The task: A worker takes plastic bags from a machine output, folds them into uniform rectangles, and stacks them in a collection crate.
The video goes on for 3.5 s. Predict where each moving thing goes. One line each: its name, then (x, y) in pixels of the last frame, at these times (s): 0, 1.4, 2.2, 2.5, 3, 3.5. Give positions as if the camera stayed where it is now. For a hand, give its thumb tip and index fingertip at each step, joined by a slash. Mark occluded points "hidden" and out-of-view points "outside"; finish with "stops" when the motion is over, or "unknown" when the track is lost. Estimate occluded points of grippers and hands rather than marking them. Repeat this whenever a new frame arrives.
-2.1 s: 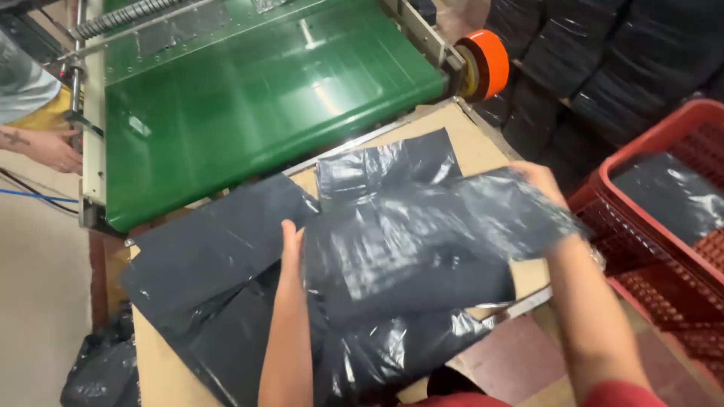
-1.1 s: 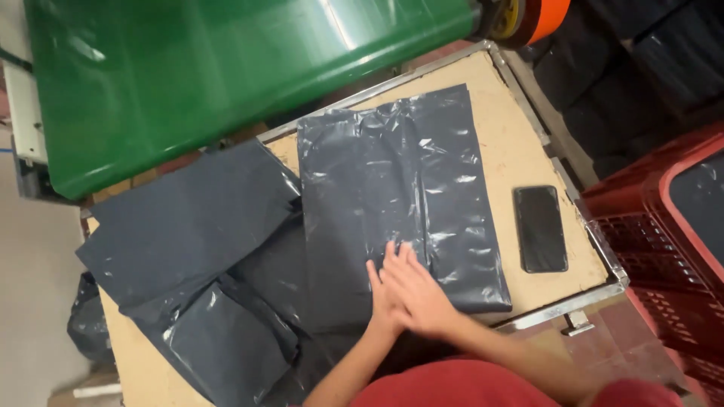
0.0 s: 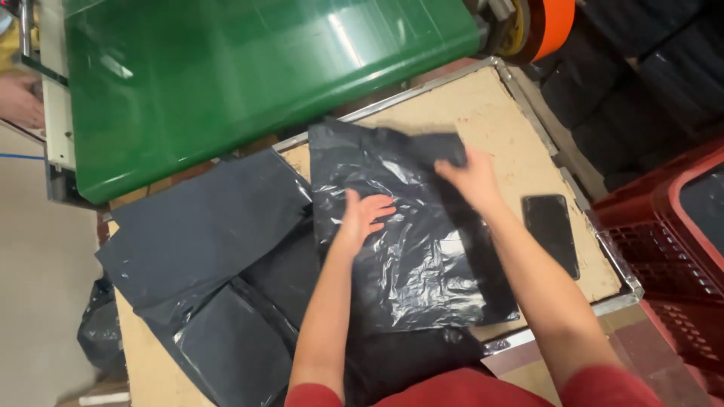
black plastic bag: (407, 232) (422, 302) (464, 286) (462, 352) (234, 349) (253, 340)
left hand: (348, 191)/(389, 197) (417, 368)/(413, 364) (421, 255)/(410, 248) (396, 355)/(394, 369) (212, 391)/(208, 386) (208, 346)/(196, 350)
right hand: (433, 167)/(449, 151) (410, 368)/(407, 343) (502, 325)/(498, 318) (494, 320)/(475, 290) (262, 325)/(261, 313) (275, 327)/(283, 299)

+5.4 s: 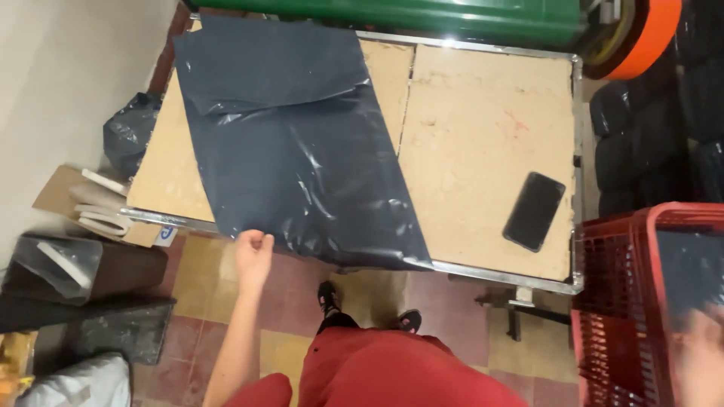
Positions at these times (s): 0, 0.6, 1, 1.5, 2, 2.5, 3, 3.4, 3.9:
black plastic bag: (300, 141) (296, 145) (297, 145) (294, 124) (299, 135) (299, 133) (303, 134) (307, 135) (270, 103)
left hand: (268, 236)/(262, 235) (232, 206)/(225, 206) (236, 198)/(230, 203) (248, 102)/(240, 86) (270, 79)/(262, 68) (276, 61)/(277, 56) (279, 58)/(278, 55) (280, 58)/(280, 52) (241, 65)/(242, 59)
right hand: (660, 338)/(677, 324) (370, 181)/(398, 175) (364, 193)/(383, 194) (346, 103)/(363, 90) (339, 72)/(351, 67) (352, 52)/(360, 45) (354, 59)/(366, 53) (350, 55)/(370, 44) (301, 83)/(298, 65)

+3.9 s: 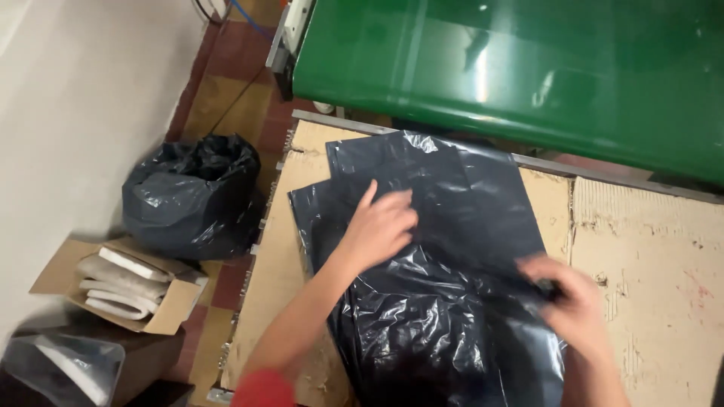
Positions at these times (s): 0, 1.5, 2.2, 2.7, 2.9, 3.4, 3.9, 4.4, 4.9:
black plastic bag: (430, 271) (444, 288) (459, 279) (461, 273) (477, 295) (453, 305) (454, 309) outside (449, 287)
left hand: (408, 235)/(410, 227) (475, 151)/(479, 138) (529, 264)/(535, 226) (528, 370)/(537, 324) outside/(529, 401) outside/(370, 402) outside outside (383, 284)/(376, 277)
right hand: (522, 293)/(527, 276) outside outside outside outside outside outside outside (533, 239)/(519, 226)

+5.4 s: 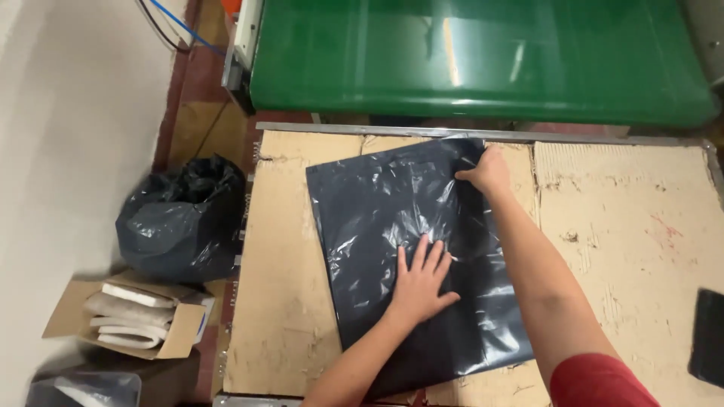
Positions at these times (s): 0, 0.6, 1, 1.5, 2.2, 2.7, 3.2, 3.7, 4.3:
black plastic bag: (413, 262) (448, 316) (445, 314) (478, 326) (504, 315) outside outside hidden hidden
left hand: (460, 297)/(449, 255) (349, 254)/(390, 248) (349, 325)/(326, 313) (479, 400)/(458, 392) (466, 274)/(456, 267) outside (566, 365)/(551, 344) (481, 361)/(475, 350) (358, 289)/(359, 294)
right hand: (456, 178)/(487, 154) (566, 346)/(538, 294) (557, 344)/(532, 310) outside/(445, 382) (551, 368)/(572, 354) outside outside outside (541, 291)/(564, 269)

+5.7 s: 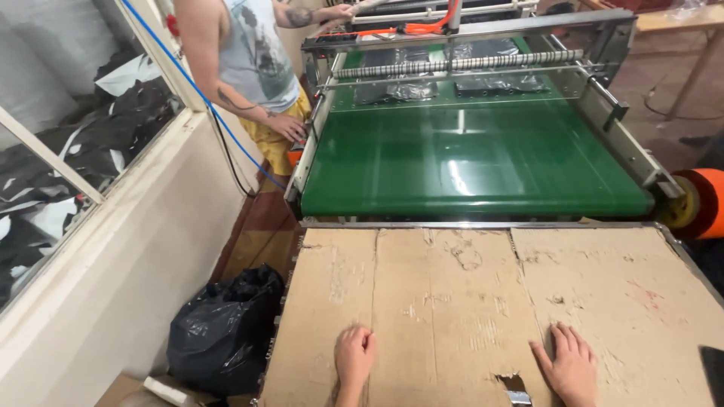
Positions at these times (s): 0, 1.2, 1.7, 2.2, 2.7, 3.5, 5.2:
right hand: (532, 343)/(553, 326) (531, 343)/(550, 327) (533, 342)/(552, 326) (531, 343)/(554, 327) (530, 343)/(552, 326) (623, 359)/(651, 355) (488, 392)/(519, 337)

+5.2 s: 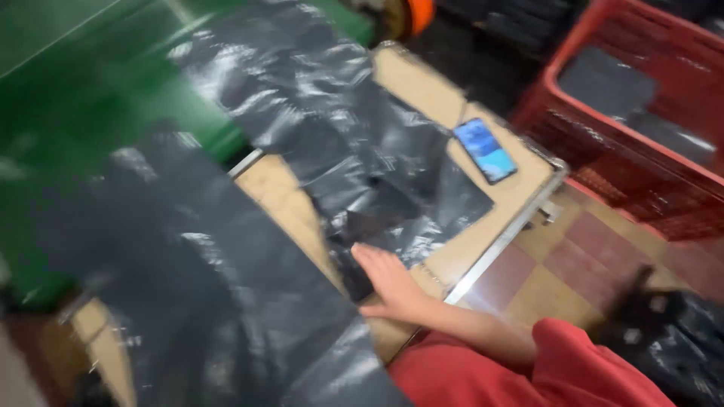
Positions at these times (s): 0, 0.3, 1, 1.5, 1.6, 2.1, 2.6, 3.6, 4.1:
black plastic bag: hidden (227, 384) (230, 299) (230, 302) (226, 312) (242, 316) (238, 305) (266, 363) (256, 368)
right hand: (362, 314)/(352, 252) (380, 344)/(378, 345) (321, 293)/(325, 278) (328, 290)/(328, 275) (332, 287)/(334, 277) (338, 297)/(344, 275) (231, 225)/(222, 185) (283, 330)/(268, 328) (289, 342)/(282, 301)

